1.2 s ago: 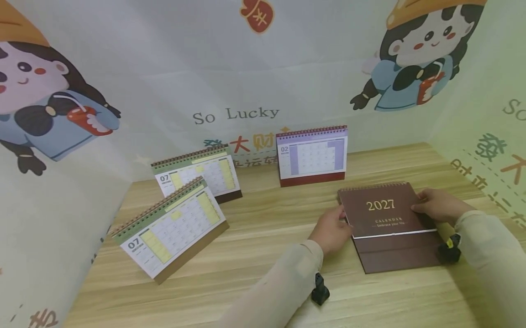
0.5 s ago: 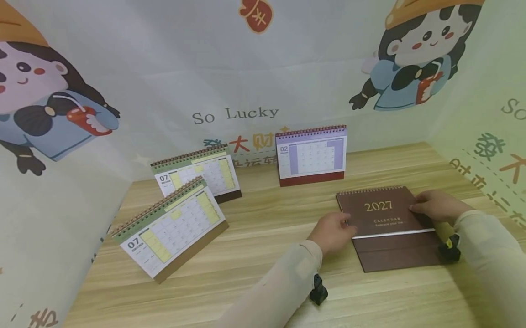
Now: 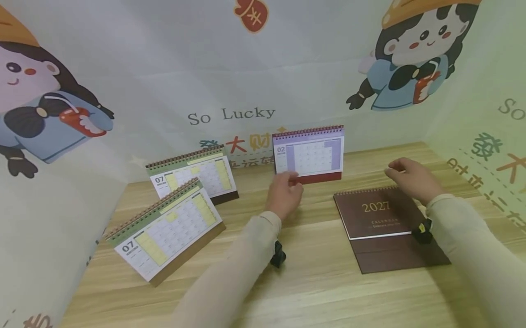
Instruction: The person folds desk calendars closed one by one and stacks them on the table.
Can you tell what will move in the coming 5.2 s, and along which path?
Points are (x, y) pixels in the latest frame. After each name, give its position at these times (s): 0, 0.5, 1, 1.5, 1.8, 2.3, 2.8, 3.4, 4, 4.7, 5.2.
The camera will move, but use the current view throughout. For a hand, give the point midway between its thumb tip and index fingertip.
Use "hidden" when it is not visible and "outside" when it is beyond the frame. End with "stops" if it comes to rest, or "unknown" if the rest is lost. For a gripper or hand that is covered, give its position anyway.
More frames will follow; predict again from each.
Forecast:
red 2027 desk calendar with purple pages: (309, 155) (309, 155) (309, 156) (308, 158) (308, 157) (309, 158) (309, 160) (311, 161) (311, 164) stops
left hand: (290, 178) (265, 154) (271, 151) (273, 154) (273, 155) (275, 158) (276, 162) (277, 165) (279, 169) (282, 173) (285, 176)
right hand: (372, 166) (337, 142) (326, 140) (322, 144) stops

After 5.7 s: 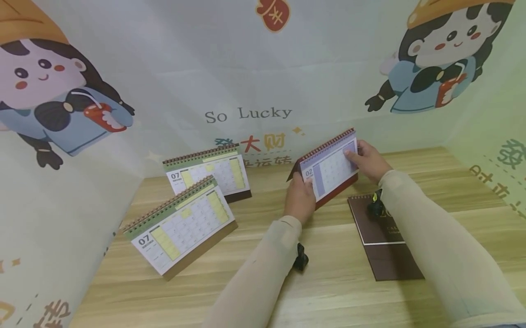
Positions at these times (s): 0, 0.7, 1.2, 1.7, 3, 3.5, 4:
left hand: (299, 177) (300, 179) (301, 180) (302, 180) (284, 152) (299, 150) (304, 158)

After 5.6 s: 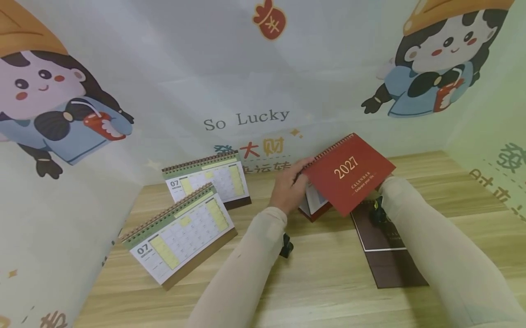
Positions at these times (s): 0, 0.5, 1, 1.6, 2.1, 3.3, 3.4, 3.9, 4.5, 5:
left hand: (301, 163) (306, 161) (305, 162) (305, 163) (305, 165) (305, 181) (305, 182) (305, 183) (303, 182) (300, 172)

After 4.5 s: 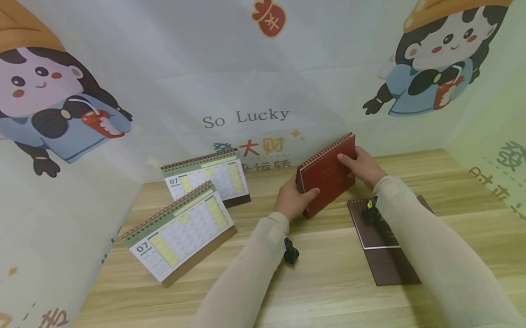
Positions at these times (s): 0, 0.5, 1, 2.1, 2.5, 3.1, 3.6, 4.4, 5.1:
red 2027 desk calendar with purple pages: (329, 175) (330, 171) (329, 166) (322, 161) (314, 156) (303, 162) (297, 181) (293, 211) (295, 231)
left hand: (303, 180) (299, 170) (293, 165) (286, 163) (280, 160) (270, 160) (253, 168) (251, 194) (254, 211)
right hand: (329, 152) (329, 147) (329, 142) (327, 142) (325, 139) (319, 146) (316, 159) (315, 190) (313, 203)

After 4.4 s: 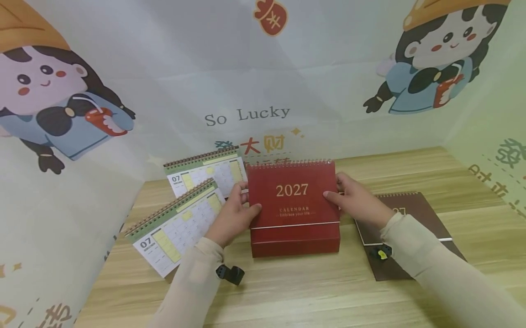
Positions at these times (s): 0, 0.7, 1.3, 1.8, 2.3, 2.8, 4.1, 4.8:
red 2027 desk calendar with purple pages: (293, 208) (296, 227) (300, 238) stops
left hand: (252, 191) (255, 208) (258, 222) (263, 211) (276, 214) (277, 217) (277, 216) (255, 221)
right hand: (315, 187) (313, 200) (314, 209) (307, 203) (296, 212) (295, 213) (296, 214) (312, 216)

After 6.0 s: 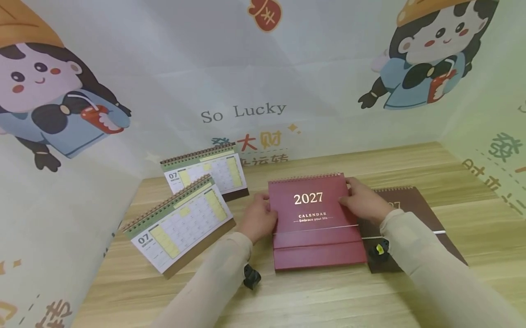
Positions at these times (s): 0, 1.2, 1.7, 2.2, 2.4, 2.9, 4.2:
red 2027 desk calendar with purple pages: (314, 221) (390, 221) (392, 223) stops
left hand: (266, 200) (340, 210) (349, 219) (341, 215) (327, 204) (284, 186) (228, 193)
right hand: (328, 186) (394, 188) (396, 190) (395, 191) (394, 187) (365, 172) (280, 185)

